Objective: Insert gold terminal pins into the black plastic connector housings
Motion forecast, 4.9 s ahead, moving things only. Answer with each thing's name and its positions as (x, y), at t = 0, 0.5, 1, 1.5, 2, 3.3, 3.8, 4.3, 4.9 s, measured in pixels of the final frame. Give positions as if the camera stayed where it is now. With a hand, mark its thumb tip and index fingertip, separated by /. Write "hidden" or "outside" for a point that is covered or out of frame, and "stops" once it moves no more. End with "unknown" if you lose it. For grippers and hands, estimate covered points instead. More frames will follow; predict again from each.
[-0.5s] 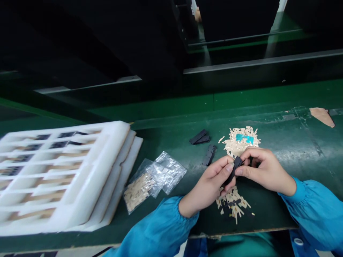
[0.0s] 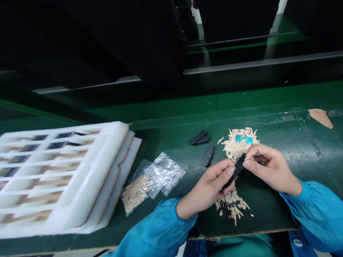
black plastic connector housing: (235, 172) (237, 155) (307, 156) outside hidden hidden hidden hidden hidden
black strip with metal contacts: hidden hidden (262, 96) (266, 91) hidden (291, 127) stops
small gold and black terminal strip: hidden hidden hidden hidden hidden (237, 162) (240, 168) (244, 157) (238, 163)
left hand: (236, 168)/(232, 178) (227, 160)/(228, 150) (219, 152)/(220, 143) (224, 153)/(225, 153) (225, 158)/(228, 158) (237, 162)/(235, 167) (235, 174)/(225, 184) (230, 173)/(218, 180) (231, 163)/(233, 165)
right hand: (241, 163)/(246, 165) (241, 159)/(248, 171) (254, 122)/(253, 129) (260, 94)/(266, 97) unknown

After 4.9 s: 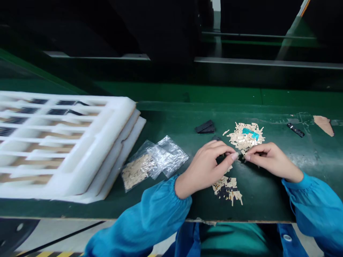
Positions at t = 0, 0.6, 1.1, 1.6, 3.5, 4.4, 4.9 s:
small gold and black terminal strip: (242, 156) (238, 163) (239, 162) (241, 161) (243, 156) (238, 154) (244, 156)
left hand: (236, 155)/(237, 157) (239, 155)/(237, 160) (244, 167)/(248, 164) (238, 158)/(237, 159) (241, 153)/(240, 150) (242, 164)/(236, 163) (243, 161)/(244, 165)
right hand: (244, 160)/(243, 164) (240, 166)/(238, 171) unknown

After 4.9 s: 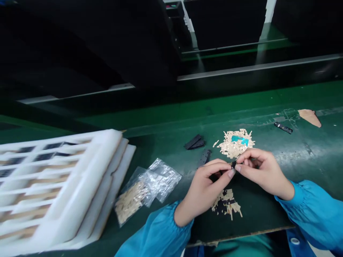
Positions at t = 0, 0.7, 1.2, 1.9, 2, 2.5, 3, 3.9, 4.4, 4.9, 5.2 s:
black plastic connector housing: (205, 158) (205, 158) (204, 155) (203, 152) (212, 156) (229, 167) (230, 168) stops
small gold and black terminal strip: (234, 166) (233, 175) (233, 171) (234, 166) (234, 164) (235, 166) (235, 165) hidden hidden hidden hidden
left hand: (233, 171)/(235, 175) (236, 173)/(231, 179) (213, 157)/(207, 162) (208, 157)/(206, 153) (217, 161)/(216, 147) (230, 177)/(231, 152) (230, 178)/(233, 153) (232, 180)/(234, 155) (232, 180)/(232, 154) (232, 180)/(231, 154) (233, 179)/(234, 155)
right hand: (235, 167)/(237, 167) (232, 179)/(236, 178) (233, 176)/(236, 176) (234, 168)/(237, 170) (235, 168)/(237, 168) (236, 165)/(238, 167) (237, 165)/(239, 167) (236, 167)/(239, 168) (233, 169)/(238, 170) (233, 171)/(238, 169) (234, 166)/(241, 171)

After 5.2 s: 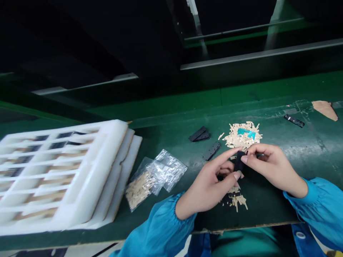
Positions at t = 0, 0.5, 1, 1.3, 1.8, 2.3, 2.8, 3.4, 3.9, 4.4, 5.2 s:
black plastic connector housing: (239, 162) (237, 167) (236, 170) (237, 169) (232, 172) (233, 167) (240, 166) (279, 139) (307, 120) stops
small gold and black terminal strip: hidden hidden hidden hidden hidden hidden hidden hidden hidden (228, 174) (233, 168)
left hand: (240, 173)/(240, 148) (240, 165)/(235, 179) (240, 168)/(231, 181) (240, 168)/(232, 181) (237, 170)/(230, 182) (238, 164)/(233, 175) (240, 165)/(230, 179) (228, 157)/(230, 155) (218, 157)/(210, 154) (221, 159)/(220, 154) (227, 165)/(220, 174)
right hand: (241, 159)/(248, 165) (240, 165)/(245, 166) (247, 162)/(251, 159) (246, 158)/(250, 161) (243, 162)/(243, 166) (240, 167)/(241, 169) (239, 163)/(243, 167) unknown

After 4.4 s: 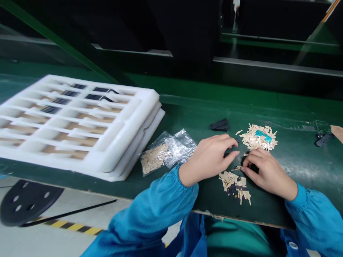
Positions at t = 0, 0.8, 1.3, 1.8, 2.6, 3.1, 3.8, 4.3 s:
small gold and black terminal strip: (237, 168) (246, 164) (248, 161) (246, 165) (254, 156) (254, 159) (252, 153) (251, 157)
left hand: (236, 152)/(236, 148) (243, 159)/(234, 165) (248, 149)/(243, 155) (242, 142)/(237, 150) (251, 155)/(256, 158) (248, 155)/(253, 159) (249, 155)/(250, 156) (250, 158)/(252, 160)
right hand: (244, 167)/(245, 170) (252, 170)/(249, 167) (252, 167)/(252, 172) (254, 162)/(254, 166) (254, 159)/(250, 162) (256, 163)/(254, 168) (258, 158)/(258, 159) (257, 158)/(251, 162)

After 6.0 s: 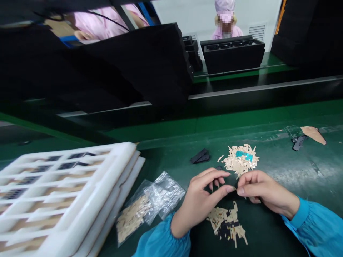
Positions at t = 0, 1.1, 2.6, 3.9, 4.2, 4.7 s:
black plastic connector housing: (215, 172) (215, 172) (212, 168) (232, 185) stops
small gold and black terminal strip: (236, 189) (236, 184) (236, 183) (236, 180) hidden hidden
left hand: (232, 187)/(230, 178) (232, 190)/(236, 195) (212, 171)/(210, 172) (235, 199)/(236, 174) (234, 201)/(237, 176) (233, 202)/(236, 176)
right hand: (237, 193)/(240, 195) (239, 186)/(239, 188) (236, 185)/(237, 187) (238, 181)/(241, 186) stops

